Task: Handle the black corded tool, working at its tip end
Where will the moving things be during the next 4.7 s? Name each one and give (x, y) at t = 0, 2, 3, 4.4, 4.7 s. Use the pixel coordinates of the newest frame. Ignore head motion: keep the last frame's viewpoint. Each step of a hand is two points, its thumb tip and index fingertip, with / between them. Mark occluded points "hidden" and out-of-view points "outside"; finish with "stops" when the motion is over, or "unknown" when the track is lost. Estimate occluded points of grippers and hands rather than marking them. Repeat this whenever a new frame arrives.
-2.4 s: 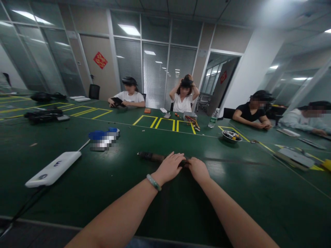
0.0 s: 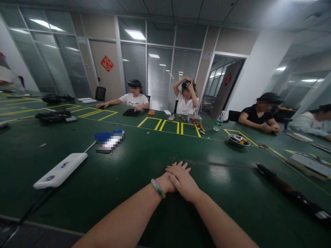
black corded electric screwdriver: (291, 192) (291, 192) hidden (250, 179) (209, 176)

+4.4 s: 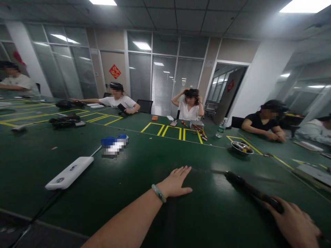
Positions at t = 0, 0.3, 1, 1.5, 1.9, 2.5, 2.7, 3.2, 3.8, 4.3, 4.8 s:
black corded electric screwdriver: (252, 189) (209, 184) (180, 177) (183, 177) (182, 177) (180, 174) (180, 174) (182, 175) (173, 175) stops
left hand: (193, 192)/(191, 168) (194, 193)/(195, 166) (189, 184)/(189, 172) (189, 185)/(189, 174) (192, 186)/(198, 176) (189, 181)/(198, 177) (190, 182)/(198, 178) (193, 185)/(198, 177) (180, 182)/(185, 173) (191, 182)/(194, 179) (189, 184)/(191, 183)
right hand: (268, 204)/(270, 199) (213, 189)/(213, 181) (205, 188)/(204, 183) (221, 204)/(217, 202) (213, 190)/(212, 192) (212, 175)/(211, 176) (208, 178)/(208, 178) (207, 185)/(207, 185) (198, 190)/(199, 191) (201, 186)/(200, 188) (198, 186)/(197, 188)

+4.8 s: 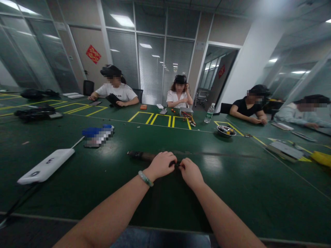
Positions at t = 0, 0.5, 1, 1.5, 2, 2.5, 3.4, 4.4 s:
right hand: (182, 167)/(181, 168) (181, 166)/(180, 168) (181, 165)/(179, 164) (180, 165)/(179, 162) (180, 164)/(179, 162) (181, 164)/(181, 162) (182, 164)/(182, 166) (181, 161)/(179, 161)

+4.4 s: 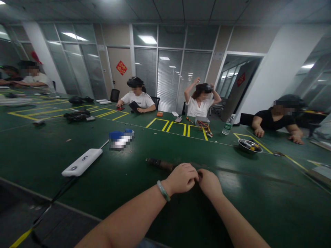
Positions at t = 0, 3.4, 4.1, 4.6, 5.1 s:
black corded electric screwdriver: (172, 168) hidden hidden (188, 167) (177, 168)
left hand: (194, 180)/(198, 182) (198, 187)/(196, 171) (199, 186)/(196, 166) (196, 182)/(195, 162) (190, 177)/(189, 165)

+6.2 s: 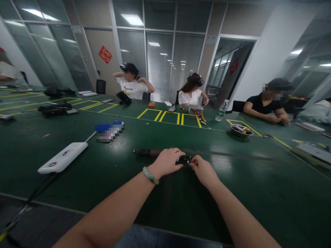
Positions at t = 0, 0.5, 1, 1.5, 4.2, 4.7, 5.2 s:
black corded electric screwdriver: (162, 156) (161, 154) (162, 156) (161, 156) (260, 163) stops
left hand: (183, 165)/(185, 155) (183, 160)/(186, 159) (184, 164)/(187, 163) (185, 164)/(185, 162) (185, 168)/(186, 156) (181, 169)/(187, 158) (185, 168)/(187, 155)
right hand: (192, 163)/(192, 163) (191, 160)/(190, 160) (189, 164)/(188, 164) (189, 163)/(188, 164) (226, 155)/(228, 148) (169, 164)/(166, 155) (256, 169)/(284, 167)

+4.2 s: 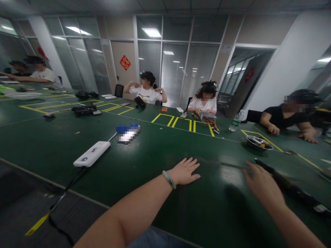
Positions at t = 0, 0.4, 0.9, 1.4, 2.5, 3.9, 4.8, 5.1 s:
black corded electric screwdriver: (289, 186) (289, 186) (289, 186) hidden (186, 159) (186, 161) stops
left hand: (201, 177)/(201, 165) (196, 177)/(202, 168) (201, 177)/(202, 165) (201, 177)/(202, 164) (200, 171)/(202, 157) (200, 169)/(202, 166) (202, 171)/(202, 170) (203, 171)/(202, 170)
right hand: (245, 170)/(246, 162) (185, 172)/(182, 162) (279, 189)/(314, 191) unknown

